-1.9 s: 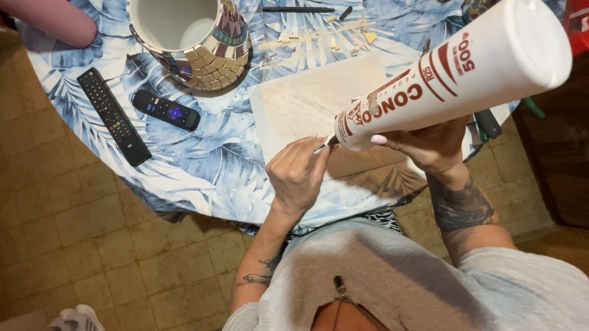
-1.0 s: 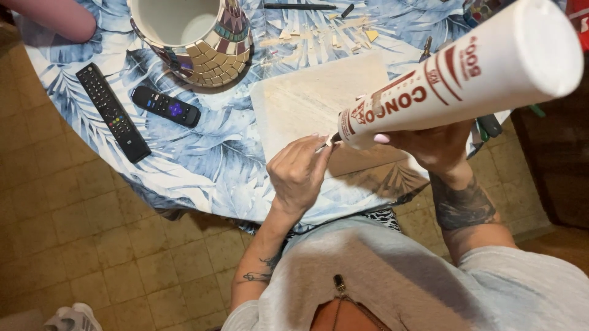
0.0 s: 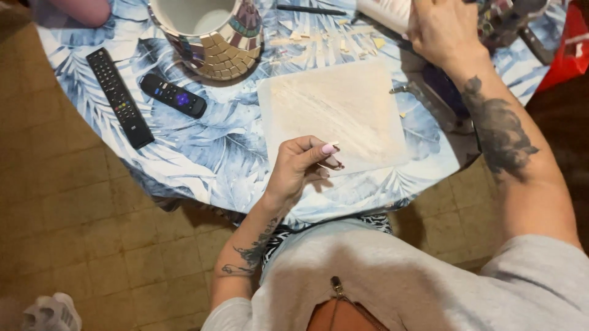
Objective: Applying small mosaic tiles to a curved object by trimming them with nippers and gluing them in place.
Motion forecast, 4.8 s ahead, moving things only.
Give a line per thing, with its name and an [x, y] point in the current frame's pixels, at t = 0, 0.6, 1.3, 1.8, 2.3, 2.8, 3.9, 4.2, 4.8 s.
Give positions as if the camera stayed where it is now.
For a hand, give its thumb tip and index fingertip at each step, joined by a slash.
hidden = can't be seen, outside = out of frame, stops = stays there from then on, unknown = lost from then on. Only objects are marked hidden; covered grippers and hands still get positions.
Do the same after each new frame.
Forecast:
white glue bottle: [431, 45] [416, 10] stops
mosaic-covered pot: [206, 31] [206, 31] [206, 31] [206, 31] outside [304, 84] [331, 120] stops
small square yellow tile: [336, 147] [335, 136] [358, 110] [372, 107] [386, 105] [403, 159] [363, 162] stops
left hand: [332, 147]/[333, 151] [335, 137]/[336, 141] [343, 135]/[335, 139] [252, 29]/outside outside outside/[291, 14] [337, 41]/[304, 85] stops

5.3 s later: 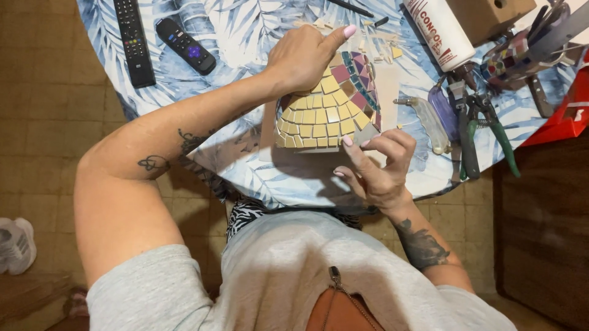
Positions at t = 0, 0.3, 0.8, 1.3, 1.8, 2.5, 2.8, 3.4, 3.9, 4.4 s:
right hand: [337, 170]/[347, 140] [337, 166]/[346, 138] [340, 164]/[346, 140] [338, 147]/[351, 135] [340, 142]/[350, 134] [340, 142]/[350, 135] [387, 157]/[401, 124] [346, 143]/[358, 132] stops

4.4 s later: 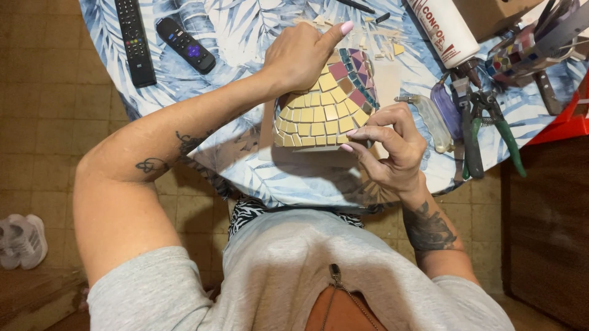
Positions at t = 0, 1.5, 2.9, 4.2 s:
small square yellow tile: [342, 139] [344, 139] [355, 118] [378, 122]
left hand: [349, 24]/[308, 63] [349, 24]/[309, 63] [343, 21]/[304, 62] [338, 22]/[308, 76]
right hand: [343, 138]/[354, 132] [345, 166]/[341, 138] [349, 180]/[372, 166] [361, 173]/[370, 170]

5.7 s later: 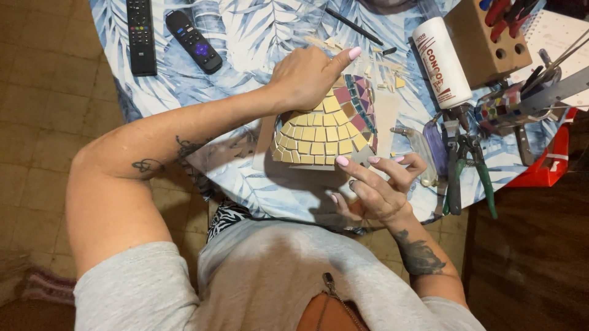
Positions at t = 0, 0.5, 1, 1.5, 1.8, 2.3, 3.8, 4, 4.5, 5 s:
mosaic-covered pot: [325, 118] [324, 117] [324, 120] [323, 127] [324, 133] [327, 131] [328, 123] stops
left hand: [356, 50]/[314, 83] [356, 50]/[312, 79] [356, 51]/[314, 85] [363, 56]/[316, 101] [369, 58]/[322, 93] [370, 62]/[317, 98] [359, 61]/[314, 92] [357, 61]/[312, 88] [360, 62]/[313, 91] [361, 63]/[314, 94]
right hand: [337, 191]/[357, 188] [351, 194]/[363, 161] [351, 195]/[359, 160] [419, 167]/[415, 124] [390, 164]/[405, 132] [351, 207]/[362, 173] [357, 200]/[369, 157] [339, 205]/[347, 163] [338, 190]/[346, 163] [334, 186]/[346, 164]

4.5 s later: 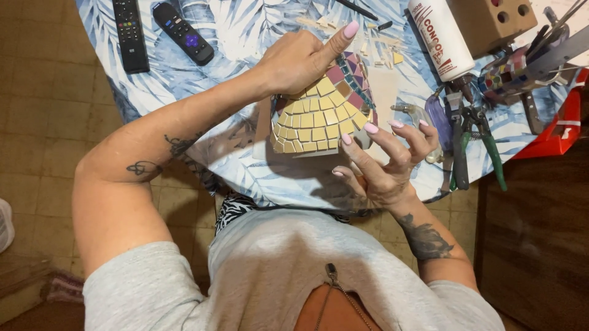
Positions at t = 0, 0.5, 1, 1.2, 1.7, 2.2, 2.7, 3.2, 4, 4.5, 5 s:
right hand: [338, 170]/[344, 143] [333, 167]/[343, 143] [335, 164]/[343, 144] [336, 164]/[344, 144] [335, 177]/[343, 145] [366, 199]/[382, 183] [345, 150]/[358, 136] [338, 146]/[346, 137] [337, 144]/[347, 138] [336, 145]/[346, 138] [371, 151]/[395, 128]

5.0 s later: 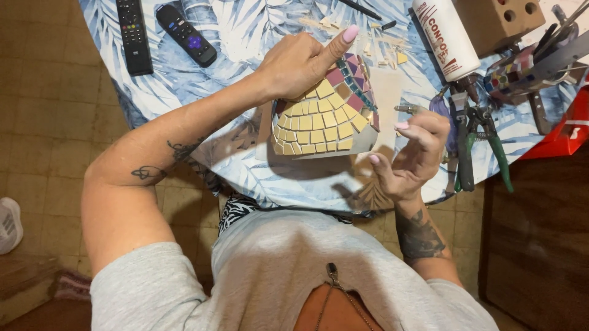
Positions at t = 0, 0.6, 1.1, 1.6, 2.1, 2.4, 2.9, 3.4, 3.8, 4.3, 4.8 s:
angular yellow tile piece: [401, 58] [401, 58] [401, 58] [401, 58] [401, 58] [403, 57] [440, 52] [417, 118] [385, 119] [376, 141] [400, 121]
left hand: [349, 38]/[305, 73] [351, 39]/[306, 74] [351, 39]/[305, 76] [350, 38]/[304, 73] [351, 50]/[307, 78] [352, 52]/[312, 81] [347, 52]/[307, 81] [344, 52]/[303, 81] [341, 52]/[302, 83] stops
right hand: [374, 152]/[399, 129] [356, 183]/[358, 154] [338, 183]/[350, 150] [362, 187]/[377, 152] [430, 65]/[434, 44] [399, 60]/[407, 61] [427, 52]/[435, 46] [407, 128]/[422, 120] [387, 132]/[398, 125] [373, 152]/[374, 145] [407, 124]/[410, 122]

